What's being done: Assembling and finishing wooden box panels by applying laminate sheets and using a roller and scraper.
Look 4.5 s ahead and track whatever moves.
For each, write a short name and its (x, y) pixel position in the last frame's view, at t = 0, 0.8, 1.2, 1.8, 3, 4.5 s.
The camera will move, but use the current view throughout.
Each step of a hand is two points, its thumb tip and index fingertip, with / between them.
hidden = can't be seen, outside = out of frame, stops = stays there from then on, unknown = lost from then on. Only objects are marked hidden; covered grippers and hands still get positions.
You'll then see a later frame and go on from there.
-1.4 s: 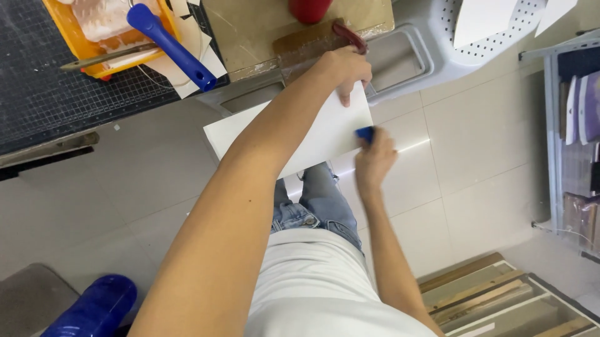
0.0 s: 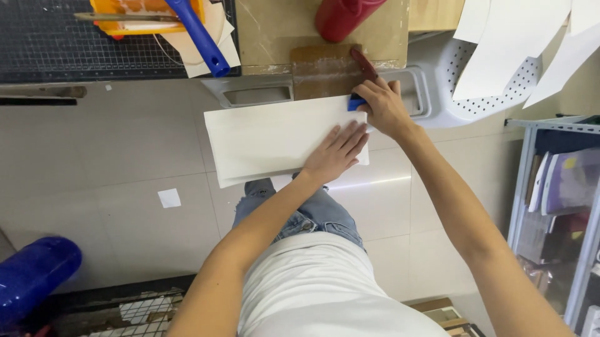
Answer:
blue scraper with black edge: (357, 102) (321, 108) (344, 106) (321, 111) (378, 135) (289, 156)
long white laminate sheet: (284, 140) (273, 139) (304, 139) (315, 141) (351, 142) (363, 132)
wooden box: (286, 147) (284, 145) (304, 139) (315, 141) (351, 142) (363, 132)
left hand: (359, 158)/(369, 135) (319, 160)/(306, 132) (278, 162)/(229, 143) (287, 163)/(240, 141) (294, 152)/(291, 117) (301, 144)/(309, 122)
right hand: (353, 108)/(357, 94) (321, 115)/(321, 99) (341, 114)/(338, 94) (320, 117)/(311, 93) (373, 138)/(394, 122) (296, 154)/(289, 146)

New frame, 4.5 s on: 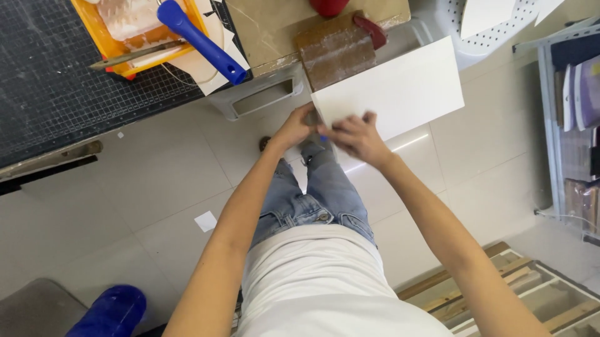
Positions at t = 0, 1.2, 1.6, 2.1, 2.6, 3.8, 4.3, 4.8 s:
blue scraper with black edge: (323, 139) (387, 106) (380, 144) (392, 131) (400, 100) (369, 129) (386, 64) (378, 64)
long white laminate sheet: (389, 94) (391, 96) (391, 100) (392, 100) (331, 118) (321, 123) (327, 126) (347, 126)
wooden box: (389, 94) (386, 95) (386, 101) (385, 100) (325, 119) (311, 126) (313, 132) (346, 127)
left hand: (328, 127)/(329, 102) (316, 129)/(319, 101) (322, 130)/(324, 102) (323, 127)/(325, 105) (260, 156)/(263, 127) (244, 155)/(245, 133) (249, 155)/(247, 136) (267, 124)/(243, 95)
right hand: (329, 135)/(321, 130) (387, 120)/(393, 106) (373, 142)/(388, 135) (380, 134)/(394, 121) (381, 114)/(385, 104) (375, 133)/(376, 120) (390, 68)/(385, 54) (383, 66)/(376, 54)

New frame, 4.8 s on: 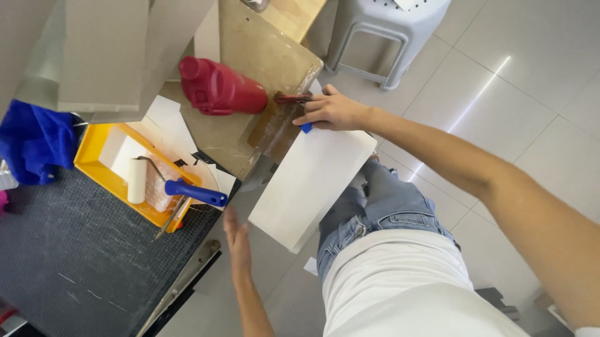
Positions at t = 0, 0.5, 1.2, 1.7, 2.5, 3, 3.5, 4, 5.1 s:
blue scraper with black edge: (307, 125) (385, 171) (420, 131) (344, 185) (308, 160) (303, 253) (227, 159) (234, 140) (234, 140)
blue-handled paint roller: (173, 187) (173, 187) (173, 187) (173, 187) (173, 187) (173, 187) (173, 187) (176, 187) (152, 189)
long white laminate sheet: (311, 185) (317, 173) (350, 131) (329, 106) (237, 156) (277, 243) (300, 215) (299, 193) (299, 193)
wooden box: (311, 187) (316, 177) (340, 145) (319, 170) (341, 146) (350, 144) (336, 158) (343, 156) (343, 156)
left hand: (251, 221)/(233, 206) (339, 202)/(315, 182) (327, 203)/(290, 200) (319, 204)/(289, 201) (316, 204)/(293, 201) (324, 200)/(315, 197) (322, 198)/(336, 199) (224, 221)/(218, 212) (194, 204)/(195, 202)
right hand: (311, 124)/(300, 120) (365, 159)/(366, 168) (403, 114)/(392, 109) (312, 181)/(320, 187) (266, 173)/(259, 168) (279, 311)/(259, 306) (217, 182)/(220, 164) (198, 204)/(173, 185) (167, 203)/(153, 188)

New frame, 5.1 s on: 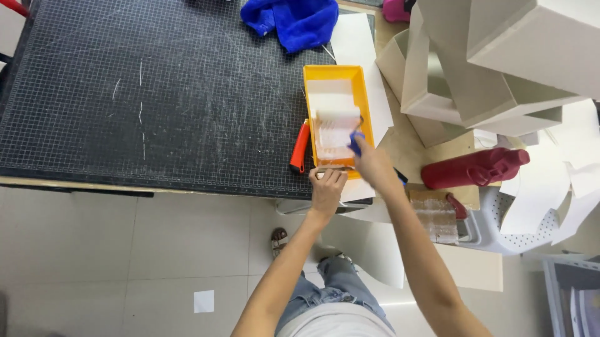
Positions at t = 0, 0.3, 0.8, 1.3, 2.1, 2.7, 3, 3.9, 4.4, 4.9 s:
blue-handled paint roller: (357, 140) (359, 144) (367, 165) (470, 216) (559, 272) (499, 273) (521, 277) (570, 256) (566, 266) (580, 265)
long white laminate sheet: (373, 248) (373, 248) (373, 248) (373, 248) (385, 246) (385, 244) (382, 242) (382, 243) (387, 244) (389, 245)
wooden box: (457, 267) (457, 267) (457, 267) (457, 267) (463, 261) (463, 265) (464, 260) (459, 256) (469, 259) (472, 261)
left hand: (341, 176)/(345, 177) (342, 177)/(346, 177) (341, 177)/(346, 178) (344, 291)/(340, 289) (425, 273)/(397, 261) (412, 273)/(403, 261) (409, 272)/(401, 261) (411, 271)/(404, 269) (420, 274)/(408, 266) (432, 274)/(408, 262)
right hand: (357, 160)/(357, 141) (358, 167)/(356, 146) (365, 178)/(362, 165) (489, 243)/(474, 210) (586, 283)/(557, 272) (520, 282)/(499, 278) (537, 286)/(512, 281) (595, 264)/(567, 254) (595, 276)/(571, 266) outside/(590, 267)

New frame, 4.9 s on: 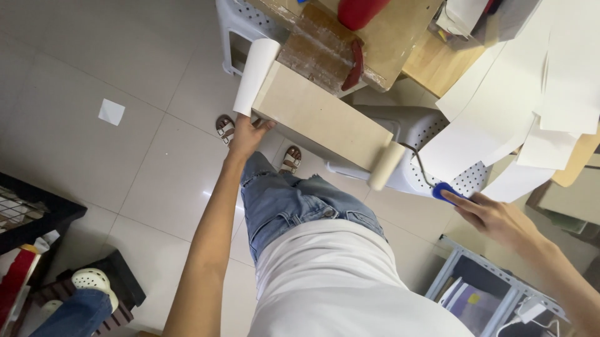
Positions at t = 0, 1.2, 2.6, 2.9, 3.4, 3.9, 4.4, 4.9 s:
blue-handled paint roller: (442, 191) (341, 123) (341, 112) (330, 105) (365, 125) (435, 165) (424, 192) (341, 135)
long white laminate sheet: (256, 77) (251, 85) (259, 82) (260, 81) (260, 80) (268, 79) (266, 80) (263, 80)
wooden box: (322, 119) (315, 136) (335, 130) (334, 130) (335, 127) (344, 124) (345, 123) (340, 122)
left hand: (277, 122)/(263, 101) (266, 120)/(264, 110) (265, 121)/(262, 104) (265, 122)/(261, 105) (261, 120)/(260, 108) (264, 119)/(262, 118) stops
right hand: (462, 216)/(448, 194) (351, 139)/(333, 120) (362, 131)/(342, 113) (354, 122)/(334, 103) (387, 143)/(368, 124) (459, 183)/(440, 163) (442, 216)/(428, 190) (366, 156)/(346, 137)

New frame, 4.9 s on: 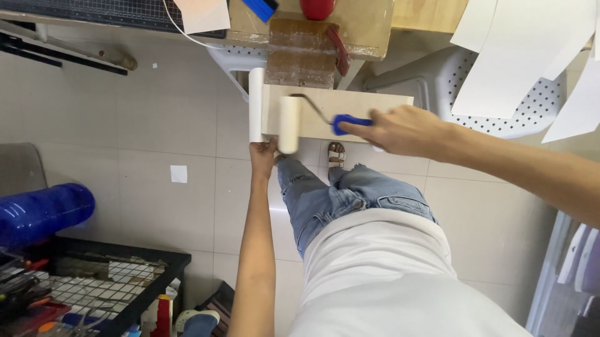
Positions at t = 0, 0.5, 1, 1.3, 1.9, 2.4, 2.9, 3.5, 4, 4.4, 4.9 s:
blue-handled paint roller: (341, 124) (468, 136) (174, 7) outside outside stops
long white laminate sheet: (256, 105) (256, 109) (265, 99) (263, 99) (213, 81) (303, 94) (397, 107) (363, 111) (360, 111) (355, 115) (351, 108)
wooden box: (336, 112) (335, 118) (346, 121) (343, 115) (294, 101) hidden hidden hidden hidden hidden (346, 107)
left hand: (278, 137)/(275, 131) (278, 138)/(274, 133) (272, 151)/(279, 144) (264, 145)/(272, 135) (219, 108)/(209, 93) (259, 106)/(264, 84) (261, 98)/(264, 78) (264, 88)/(268, 72) (268, 90)/(266, 69) (289, 97)/(274, 64) (336, 107)/(322, 72)
right hand: (368, 135)/(344, 126) (493, 165)/(478, 140) (168, 40)/outside (163, 51)/(175, 9) (215, 111)/(202, 87) (353, 125)/(357, 120) (418, 139)/(422, 146) (428, 144)/(427, 152) (439, 143)/(439, 148) (430, 145)/(428, 150) (435, 145)/(421, 132)

